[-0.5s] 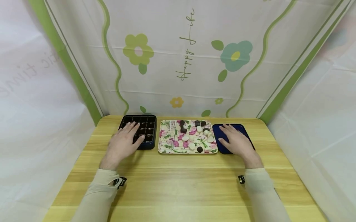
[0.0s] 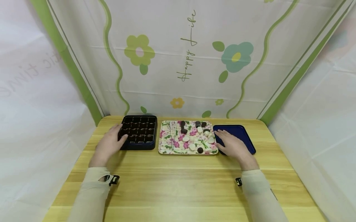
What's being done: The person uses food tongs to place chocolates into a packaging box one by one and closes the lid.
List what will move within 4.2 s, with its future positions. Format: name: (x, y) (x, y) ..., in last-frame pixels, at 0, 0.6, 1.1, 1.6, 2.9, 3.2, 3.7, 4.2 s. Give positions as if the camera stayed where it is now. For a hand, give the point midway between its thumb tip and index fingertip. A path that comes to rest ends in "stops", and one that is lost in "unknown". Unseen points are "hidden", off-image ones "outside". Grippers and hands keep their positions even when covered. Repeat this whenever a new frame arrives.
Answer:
left hand: (123, 130) (115, 134) (115, 134) (115, 134) (115, 134) (115, 134) (116, 136) (118, 140)

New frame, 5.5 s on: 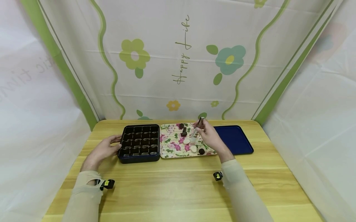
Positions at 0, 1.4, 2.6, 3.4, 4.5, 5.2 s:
food tongs: (196, 130) (196, 130) (174, 126) (160, 130) (156, 134) (156, 134)
white chocolate: (193, 142) (194, 142) (169, 136) (155, 140) (153, 145) (153, 145)
right hand: (196, 127) (195, 129) (172, 128) (157, 130) (152, 133) (152, 133)

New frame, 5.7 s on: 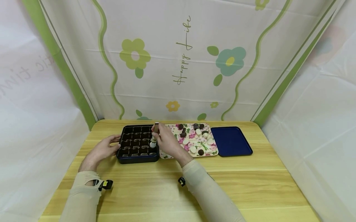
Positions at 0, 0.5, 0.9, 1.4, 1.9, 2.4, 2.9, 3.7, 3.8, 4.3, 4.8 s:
food tongs: (155, 134) (156, 134) (155, 133) (164, 128) (178, 125) (187, 126) (187, 127) (187, 126) (187, 126) (188, 131) (187, 133)
right hand: (151, 132) (153, 132) (153, 130) (161, 126) (175, 123) (185, 124) (185, 124) (185, 123) (185, 124) (187, 130) (186, 131)

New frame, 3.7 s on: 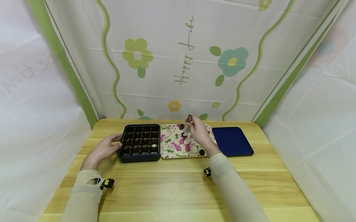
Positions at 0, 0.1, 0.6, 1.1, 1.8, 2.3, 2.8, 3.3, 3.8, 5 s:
food tongs: (188, 126) (188, 126) (190, 131) (188, 132) (188, 134) (188, 136) (188, 136) (183, 139) (186, 134) (186, 132)
white chocolate: (187, 141) (187, 141) (187, 141) (186, 141) (184, 145) (186, 146) (186, 145) (178, 151) (180, 145) (180, 143)
right hand: (186, 123) (187, 124) (188, 130) (187, 130) (186, 133) (187, 137) (185, 136) (183, 137) (185, 133) (186, 130)

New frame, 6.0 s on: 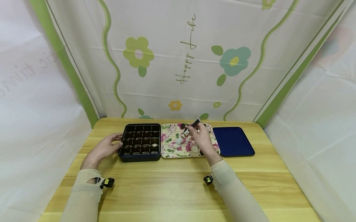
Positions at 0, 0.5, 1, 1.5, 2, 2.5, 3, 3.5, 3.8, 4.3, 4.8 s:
food tongs: (188, 131) (185, 130) (182, 131) (184, 134) (180, 138) (180, 139) (177, 135) (169, 133) (164, 134) (159, 138) (157, 141)
white chocolate: (178, 143) (177, 141) (174, 143) (177, 147) (175, 148) (176, 150) (171, 146) (163, 143) (157, 144) (153, 148) (154, 151)
right hand: (189, 127) (186, 126) (181, 129) (184, 131) (178, 136) (178, 138) (177, 137) (169, 134) (163, 135) (158, 138) (156, 141)

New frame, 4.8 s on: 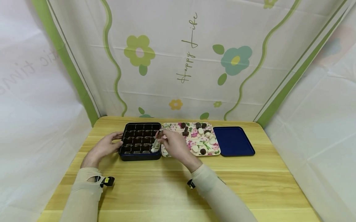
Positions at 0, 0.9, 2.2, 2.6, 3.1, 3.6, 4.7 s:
food tongs: (157, 140) (157, 140) (180, 132) (190, 133) (194, 137) (194, 138) (185, 136)
white chocolate: (195, 149) (195, 149) (195, 149) (195, 149) (195, 149) (195, 149) (175, 148)
right hand: (156, 140) (154, 141) (179, 131) (188, 133) (192, 137) (192, 137) (184, 134)

